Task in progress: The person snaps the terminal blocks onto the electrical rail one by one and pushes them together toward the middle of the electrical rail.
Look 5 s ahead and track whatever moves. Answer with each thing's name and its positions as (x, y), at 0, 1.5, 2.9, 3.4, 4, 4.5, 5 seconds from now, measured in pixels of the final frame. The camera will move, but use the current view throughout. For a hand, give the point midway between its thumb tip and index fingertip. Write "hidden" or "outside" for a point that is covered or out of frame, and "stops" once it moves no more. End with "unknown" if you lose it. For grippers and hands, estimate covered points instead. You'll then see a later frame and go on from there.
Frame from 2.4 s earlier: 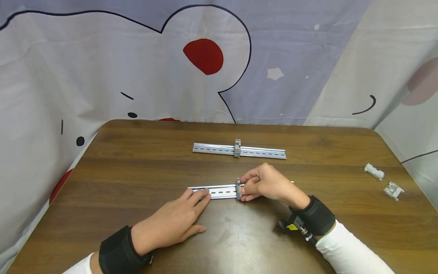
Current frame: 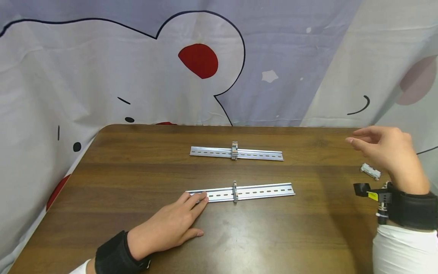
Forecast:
grey terminal block: (370, 171) (368, 170) hidden hidden (355, 168) (342, 164) (324, 165)
right hand: (343, 138) (366, 169) unknown

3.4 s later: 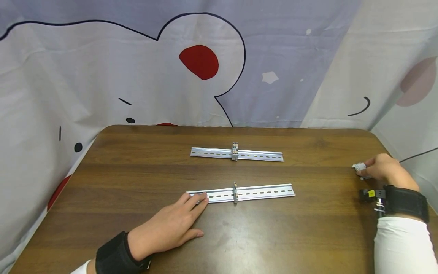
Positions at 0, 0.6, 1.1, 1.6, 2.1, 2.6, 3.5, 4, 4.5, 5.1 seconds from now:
grey terminal block: hidden (355, 169) (342, 165) (324, 166) (308, 172) (299, 177) (289, 180) stops

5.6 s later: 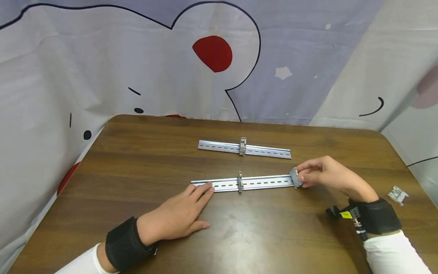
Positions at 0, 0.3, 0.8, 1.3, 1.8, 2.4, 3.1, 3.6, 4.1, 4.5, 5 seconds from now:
grey terminal block: (296, 178) (294, 178) (285, 178) (276, 180) (263, 180) (248, 182) (244, 182) stops
right hand: (293, 174) (292, 175) (283, 175) (273, 176) (261, 177) (246, 179) (243, 179) (241, 179) (241, 180) (241, 179) (245, 177)

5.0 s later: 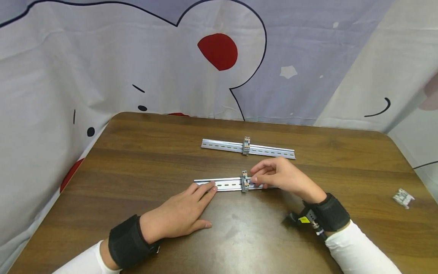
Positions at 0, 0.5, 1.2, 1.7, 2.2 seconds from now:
right hand: (249, 177) (261, 168) (284, 156) (315, 145) (347, 139)

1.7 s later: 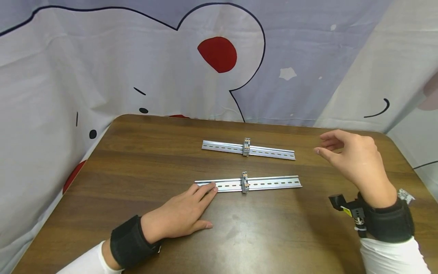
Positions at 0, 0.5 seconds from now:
right hand: (314, 146) (346, 140)

